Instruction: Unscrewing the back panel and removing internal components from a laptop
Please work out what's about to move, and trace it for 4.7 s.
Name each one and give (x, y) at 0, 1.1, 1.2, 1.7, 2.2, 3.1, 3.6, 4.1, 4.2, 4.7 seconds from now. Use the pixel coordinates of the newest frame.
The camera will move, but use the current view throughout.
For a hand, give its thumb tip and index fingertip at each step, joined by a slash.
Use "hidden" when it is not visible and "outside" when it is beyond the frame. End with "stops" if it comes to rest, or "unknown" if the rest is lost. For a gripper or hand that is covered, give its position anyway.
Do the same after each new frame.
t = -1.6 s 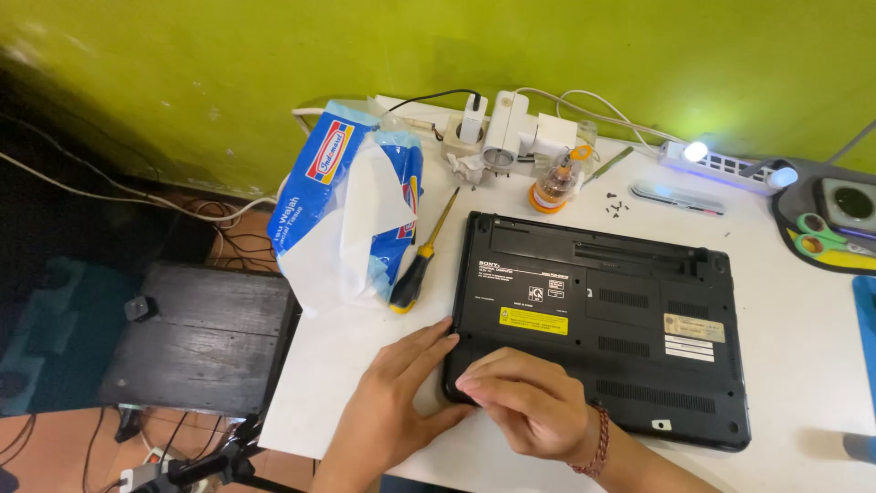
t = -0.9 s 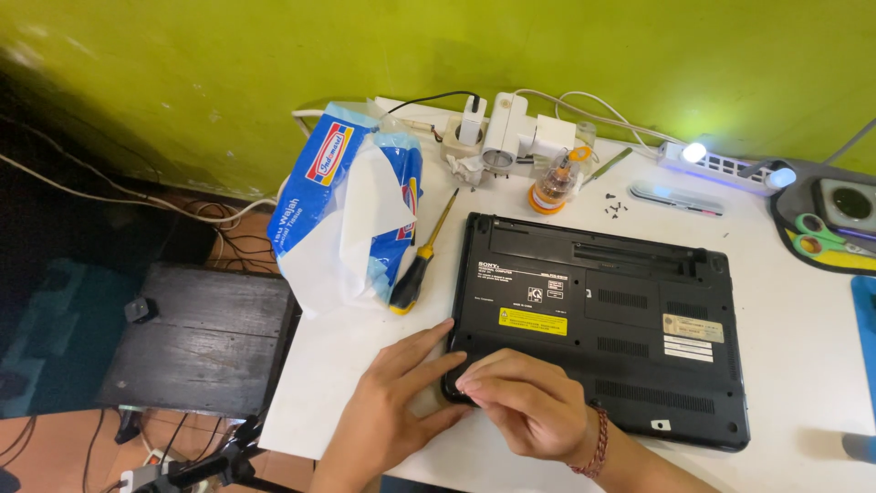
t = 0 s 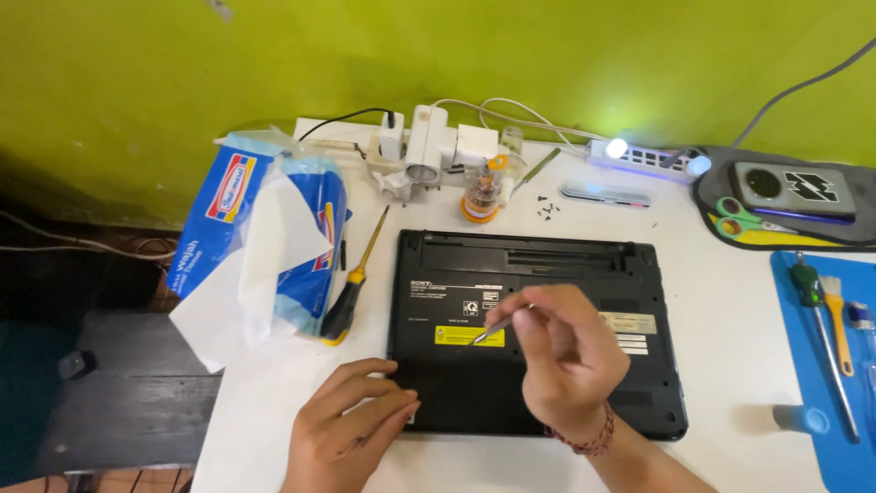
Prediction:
small silver precision screwdriver: (495, 327) (607, 256) (606, 256) (579, 244) (564, 257) (418, 395) (405, 433) hidden hidden hidden
tiny black screw: (415, 398) (563, 216) hidden hidden hidden hidden hidden hidden hidden hidden
left hand: (417, 402)/(413, 396) (560, 227)/(563, 222) (547, 236)/(556, 231) (382, 260)/(406, 232) (396, 274)/(427, 251) (399, 293)/(410, 236) (402, 294)/(413, 238) (405, 296)/(414, 242) (399, 293)/(415, 249) (402, 462)/(394, 379)
right hand: (521, 314)/(524, 296) (629, 220)/(632, 199) (613, 226)/(614, 204) (576, 237)/(569, 231) (568, 264)/(560, 241) (416, 397)/(430, 386) (400, 436)/(403, 428) (403, 432)/(395, 427) (406, 432)/(388, 428) (409, 436)/(390, 426)

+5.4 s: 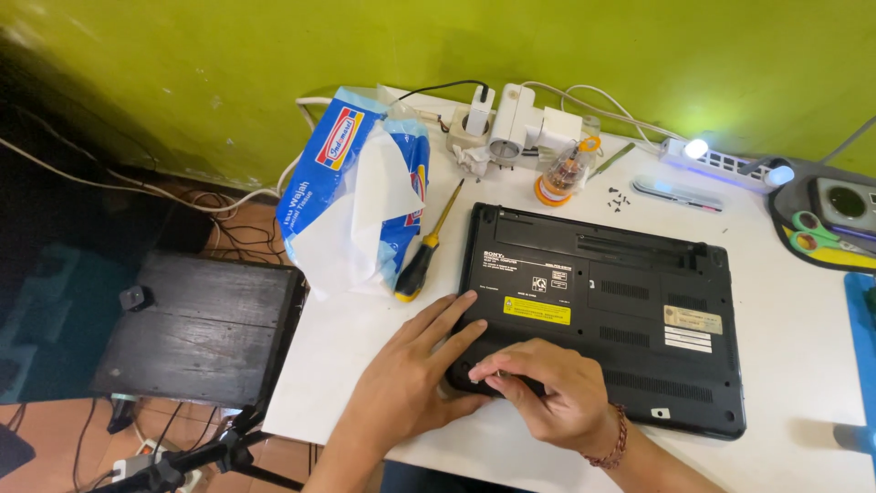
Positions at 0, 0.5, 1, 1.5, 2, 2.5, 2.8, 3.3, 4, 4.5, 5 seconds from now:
small silver precision screwdriver: (495, 375) (483, 375) (483, 378) (483, 372) (476, 374) (487, 367) (487, 368) (487, 370) (487, 370) (495, 366) (498, 367)
left hand: (490, 394)/(482, 324) (490, 393)/(483, 323) (490, 391)/(483, 325) (491, 391)/(479, 319) (487, 390)/(478, 318) (483, 396)/(480, 318) (485, 394)/(481, 319) (487, 394)/(478, 319) (483, 394)/(480, 318) (484, 399)/(492, 360) (481, 381)/(487, 375)
right hand: (492, 375)/(487, 364) (501, 373)/(486, 369) (493, 387)/(488, 381) (495, 370)/(491, 359) (484, 377)/(481, 366) (503, 362)/(493, 354) (499, 365)/(488, 357) (500, 365)/(491, 358) (501, 366)/(493, 359) (512, 364)/(512, 352) (516, 363)/(517, 351)

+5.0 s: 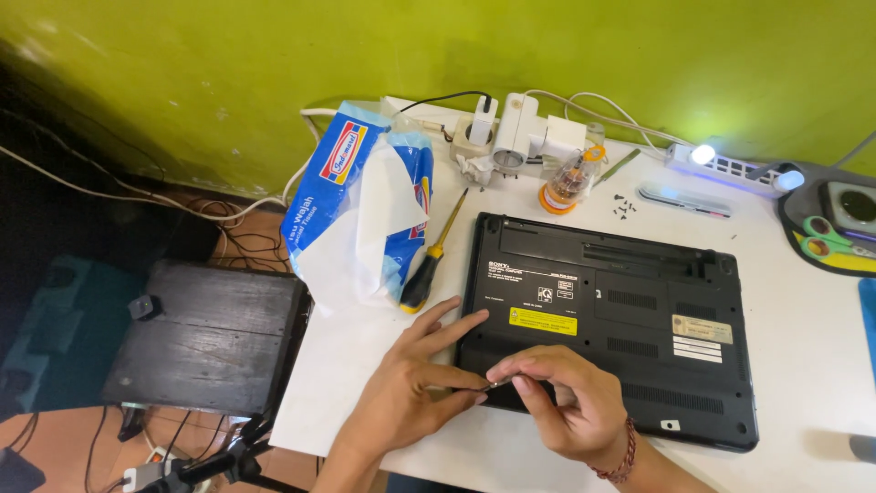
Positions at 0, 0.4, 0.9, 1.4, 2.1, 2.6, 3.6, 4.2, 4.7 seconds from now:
small silver precision screwdriver: (502, 382) (594, 309) (737, 285) (731, 291) (722, 294) (735, 299) stops
tiny black screw: (486, 389) (478, 379) (627, 266) hidden hidden hidden hidden hidden hidden
left hand: (486, 395)/(492, 389) (475, 376)/(481, 376) (622, 272)/(633, 265) (617, 218)/(612, 227) (644, 221)/(642, 213) (578, 361)/(571, 314) (575, 420)/(539, 340) (519, 416)/(536, 353) (512, 403)/(533, 328)
right hand: (521, 378)/(521, 367) (612, 308)/(624, 283) (762, 266)/(764, 243) (757, 270)/(751, 244) (746, 272)/(748, 242) (757, 271)/(768, 269) stops

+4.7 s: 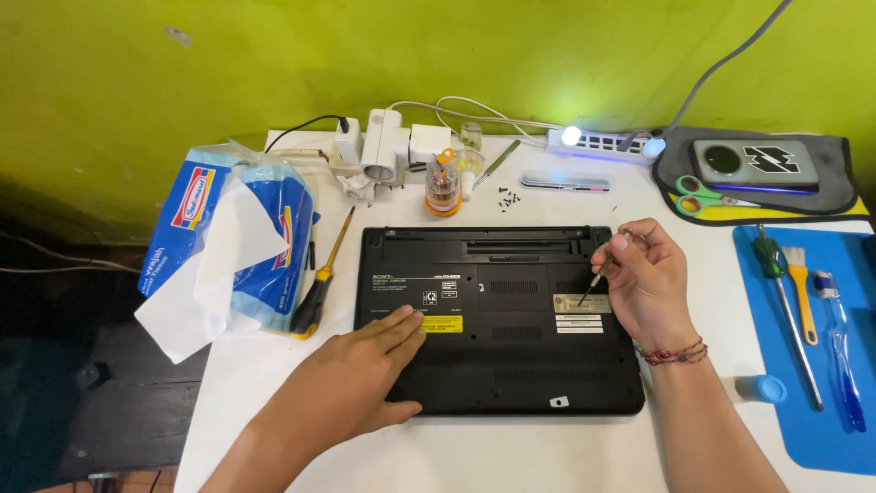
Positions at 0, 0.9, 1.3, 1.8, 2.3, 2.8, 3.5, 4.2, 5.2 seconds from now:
small silver precision screwdriver: (601, 271) (598, 272) (596, 273) (498, 374) (499, 384) (498, 386) hidden hidden hidden
left hand: (413, 406)/(422, 330) (419, 404)/(459, 332) (424, 406)/(463, 336) (451, 417)/(438, 334) (453, 413)/(435, 340) stops
right hand: (616, 240)/(625, 235) (613, 239)/(623, 234) (611, 240)/(622, 236) (490, 377)/(505, 358) (479, 388)/(496, 377) (480, 391)/(496, 380) (482, 382)/(467, 376) (485, 389)/(473, 386) (483, 395)/(471, 390)

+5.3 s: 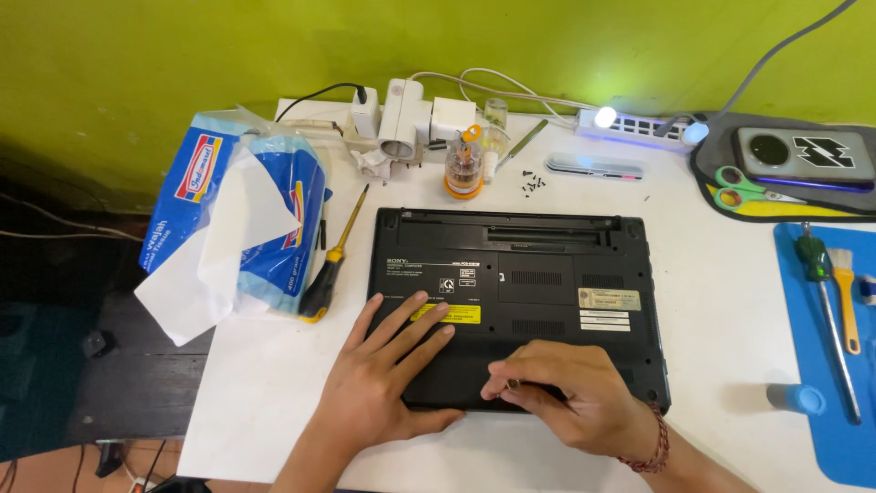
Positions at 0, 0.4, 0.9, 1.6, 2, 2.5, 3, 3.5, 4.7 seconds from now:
small silver precision screwdriver: (511, 385) (502, 387) (499, 388) (494, 390) (498, 378) (535, 335) (536, 326) (538, 331) (534, 336)
left hand: (467, 408)/(450, 333) (466, 407)/(449, 331) (466, 408)/(449, 332) (465, 407)/(450, 333) (464, 407)/(449, 332) (463, 409)/(449, 336) (432, 403)/(437, 366) (426, 383)/(464, 317) (440, 374)/(478, 322)
right hand: (505, 386)/(491, 370) (508, 387)/(489, 373) (503, 401)/(493, 399) (506, 386)/(482, 377) (504, 380)/(484, 361) (549, 329)/(560, 272) (547, 319)/(549, 280) (545, 322)/(546, 286) (542, 325)/(542, 290)

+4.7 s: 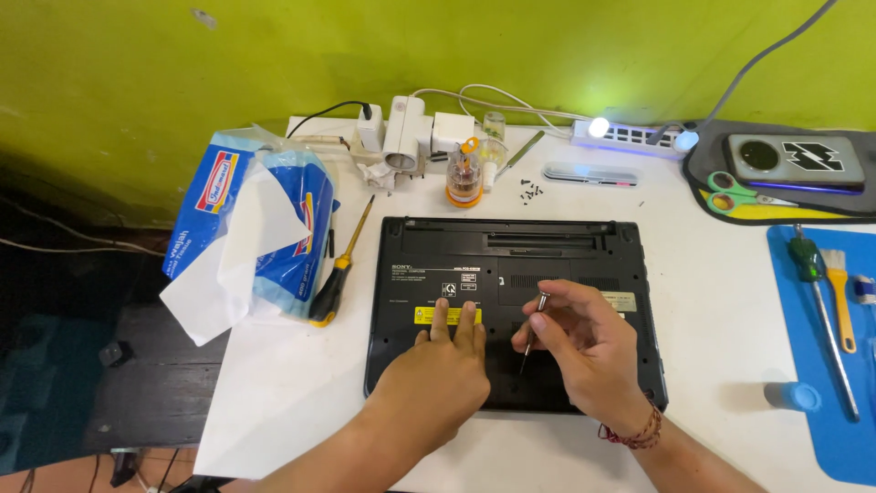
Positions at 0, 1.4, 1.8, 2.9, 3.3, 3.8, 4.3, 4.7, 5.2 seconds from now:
small silver precision screwdriver: (532, 333) (533, 333) (534, 332) hidden hidden (689, 261) (717, 264) (738, 267) (732, 262)
black rectangular drive cover panel: (446, 378) (447, 375) (445, 355) (471, 350) (516, 299) (653, 198) (729, 219) (700, 209) (685, 208)
left hand: (444, 374)/(481, 323) (435, 396)/(477, 333) (421, 364)/(439, 342) (423, 378)/(447, 350) (468, 316)/(496, 300) (570, 254)/(588, 218) (658, 278)/(652, 241) (686, 276)/(674, 233) (671, 266)/(663, 205)
right hand: (540, 322)/(539, 290) (539, 321)/(538, 291) (540, 320)/(539, 289) (580, 287)/(549, 295) (571, 278)/(563, 306) (711, 220)/(700, 234) (750, 245)/(743, 248) (718, 244)/(717, 245) (707, 246)/(714, 239)

